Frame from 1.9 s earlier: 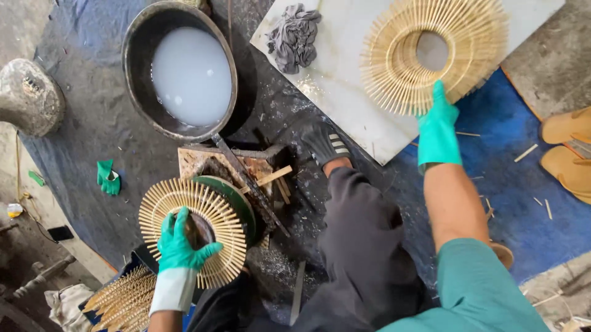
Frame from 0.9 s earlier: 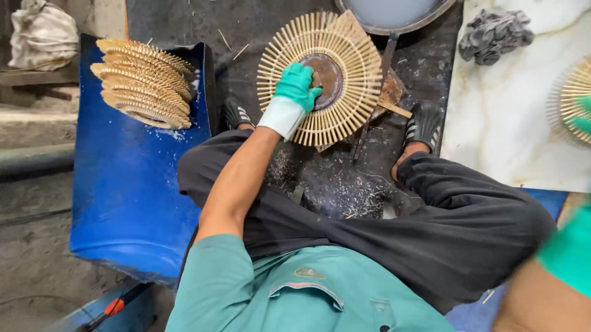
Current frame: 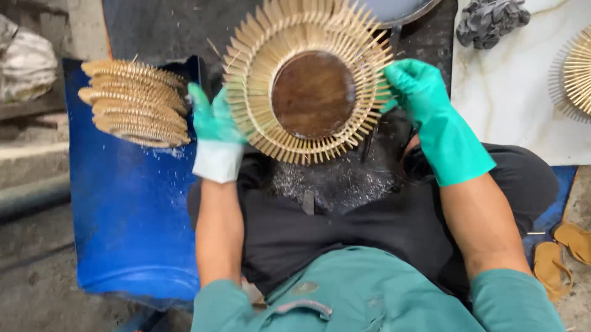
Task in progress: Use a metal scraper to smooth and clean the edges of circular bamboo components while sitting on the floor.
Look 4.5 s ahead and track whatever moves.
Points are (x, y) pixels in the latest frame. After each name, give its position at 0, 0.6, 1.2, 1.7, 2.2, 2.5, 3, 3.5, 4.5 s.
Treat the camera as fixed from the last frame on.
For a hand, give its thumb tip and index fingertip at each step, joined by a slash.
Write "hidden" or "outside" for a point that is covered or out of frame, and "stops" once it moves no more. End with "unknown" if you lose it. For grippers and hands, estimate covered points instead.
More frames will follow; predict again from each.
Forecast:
spoked bamboo ring with wooden hub: (310, 85) (327, 83) (329, 81) (328, 81) (323, 81) (323, 82) (322, 81) (323, 80) (321, 74)
long dark metal scraper: (371, 138) (371, 138) (404, 149) (447, 162) (430, 128) (426, 147) (416, 141) (421, 144) (397, 152)
left hand: (200, 76)/(248, 63) (303, 92)/(277, 67) (338, 103)/(308, 60) (335, 109)/(319, 59) (333, 105)/(319, 58) (331, 105)/(320, 57) (329, 104)/(325, 59) (322, 108)/(333, 63) (333, 103)/(325, 57)
right hand: (388, 69)/(381, 69) (409, 77)/(415, 78) (406, 88)/(404, 90) (397, 125)/(397, 111) (432, 108)/(452, 79) (421, 126)/(423, 108) (373, 123)/(370, 115) (376, 120)/(372, 112) (393, 131)/(390, 115)

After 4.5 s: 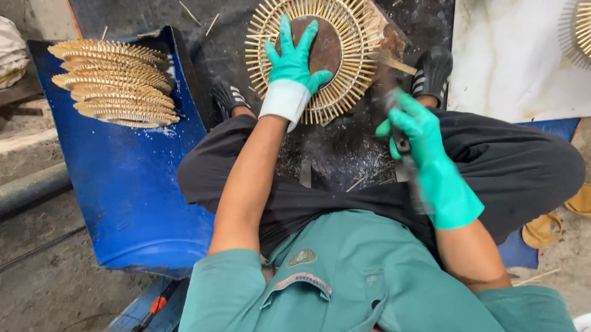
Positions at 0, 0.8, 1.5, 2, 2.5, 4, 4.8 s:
spoked bamboo ring with wooden hub: (312, 51) (316, 62) (309, 57) (309, 68) (310, 64) (312, 56) (313, 57)
long dark metal scraper: (401, 138) (396, 137) (424, 120) (425, 136) (419, 133) (424, 135) (400, 135)
left hand: (327, 83)/(315, 31) (327, 91)/(311, 37) (327, 84)/(302, 34) (320, 98)/(313, 45) (324, 99)/(317, 48) (324, 94)/(318, 42) (325, 90)/(309, 35)
right hand: (396, 117)/(392, 96) (393, 117)/(392, 95) (385, 106)/(386, 86) (371, 112)/(371, 100) (371, 114)/(371, 101) (375, 113)/(377, 100) (395, 108)/(396, 80)

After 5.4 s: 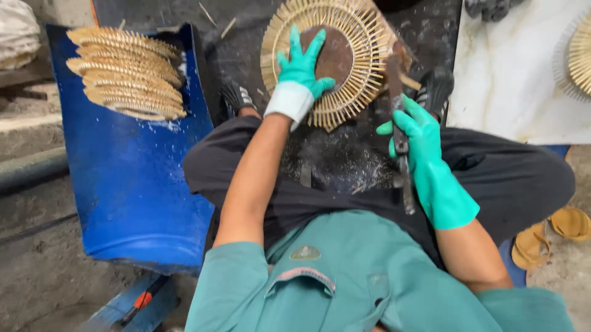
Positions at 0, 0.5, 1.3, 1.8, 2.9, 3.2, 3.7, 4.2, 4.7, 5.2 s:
spoked bamboo ring with wooden hub: (324, 58) (323, 59) (322, 67) (320, 68) (323, 69) (322, 61) (324, 70) (322, 63) (364, 60) (452, 66)
long dark metal scraper: (401, 136) (397, 138) (490, 77) (495, 96) (434, 131) (440, 118) (440, 130) (477, 60) (425, 36) (449, 73)
left hand: (330, 88)/(322, 34) (332, 84)/(316, 37) (262, 86)/(270, 88) (305, 86)/(274, 69) (333, 97)/(318, 47) (334, 95)/(317, 45) (329, 102)/(326, 54) (276, 78)/(257, 69) (323, 78)/(339, 64) (434, 91)/(445, 55)
right hand: (396, 114)/(392, 96) (397, 115)/(392, 97) (470, 74)/(469, 54) (477, 70)/(461, 61) (388, 109)/(383, 97) (388, 107)/(384, 95) (387, 108)/(382, 97) (430, 59)/(416, 70) (398, 60)/(399, 41) (472, 61)/(460, 50)

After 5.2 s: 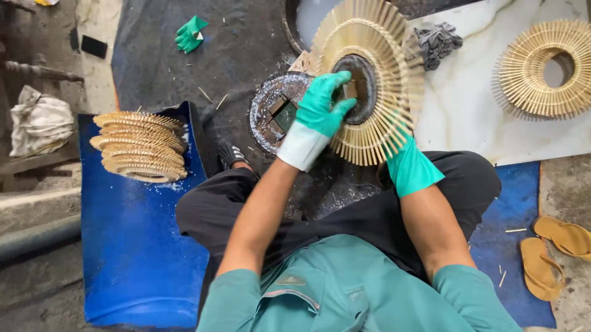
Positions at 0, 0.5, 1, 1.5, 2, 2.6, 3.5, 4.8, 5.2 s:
spoked bamboo ring with wooden hub: (362, 83) (285, 103) (281, 98) (279, 95) (278, 94) (278, 97) (277, 94) (281, 90) (282, 85)
long dark metal scraper: (362, 88) (386, 112) (363, 147) (359, 135) (360, 134) (361, 130) (362, 126) stops
left hand: (349, 100)/(343, 71) (295, 114)/(286, 89) (296, 120)/(290, 74) (295, 121)/(297, 75) (300, 117)/(285, 70) (301, 116)/(292, 75) (299, 116)/(287, 72) (297, 112)/(280, 70) (299, 111)/(270, 70)
right hand: (380, 79)/(373, 74) (389, 92)/(394, 76) (355, 127)/(356, 113) (352, 124)/(352, 112) (353, 123)/(352, 111) (353, 118)/(353, 106) (352, 115)/(352, 100) (354, 112)/(353, 97) (353, 110)/(355, 96)

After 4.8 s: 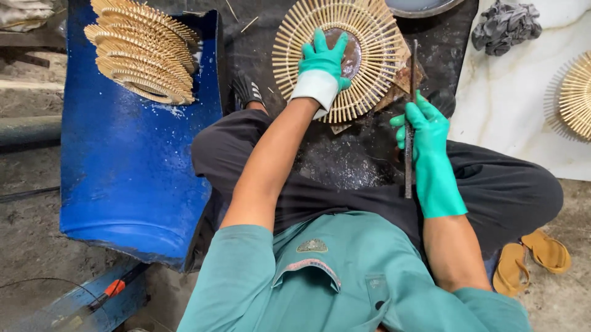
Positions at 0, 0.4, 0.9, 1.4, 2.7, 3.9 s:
spoked bamboo ring with wooden hub: (336, 55) (338, 50) (341, 50) (343, 51) (348, 55) (351, 56)
long dark metal scraper: (411, 120) (410, 119) (410, 129) (415, 124) (419, 129) (425, 123)
left hand: (344, 85)/(344, 32) (345, 85)/(331, 29) (348, 79)/(336, 27) (348, 78)/(342, 27) (346, 76)/(359, 42) (356, 65)/(367, 48)
right hand: (408, 107)/(410, 91) (409, 104)/(412, 90) (410, 105)/(411, 95) (413, 103)/(417, 90) (420, 103)/(420, 91) (422, 104)/(423, 91)

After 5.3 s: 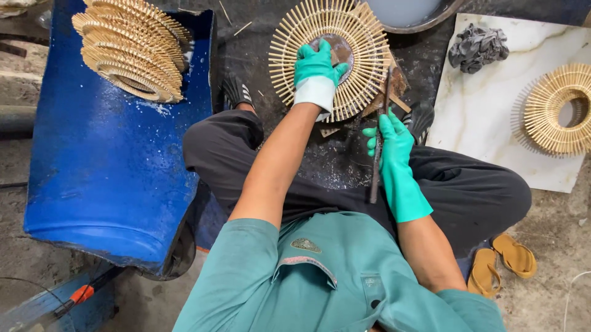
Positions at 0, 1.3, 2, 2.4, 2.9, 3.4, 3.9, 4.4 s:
spoked bamboo ring with wooden hub: (330, 58) (337, 64) (339, 69) (336, 66) (336, 71) (335, 73) (333, 77) (332, 79)
long dark metal scraper: (380, 136) (394, 134) (399, 137) (396, 145) (396, 144) (397, 143) (399, 140) (398, 147)
left hand: (346, 68)/(322, 39) (344, 83)/(336, 42) (346, 91)/(350, 54) (345, 87)/(347, 51) (339, 92)/(330, 55) (342, 96)/(328, 53) (340, 95)/(333, 57) (337, 88)/(342, 59)
right hand: (383, 118)/(383, 112) (394, 121)/(393, 112) (398, 120)/(400, 109) (396, 131)/(395, 123) (395, 128)/(396, 119) stops

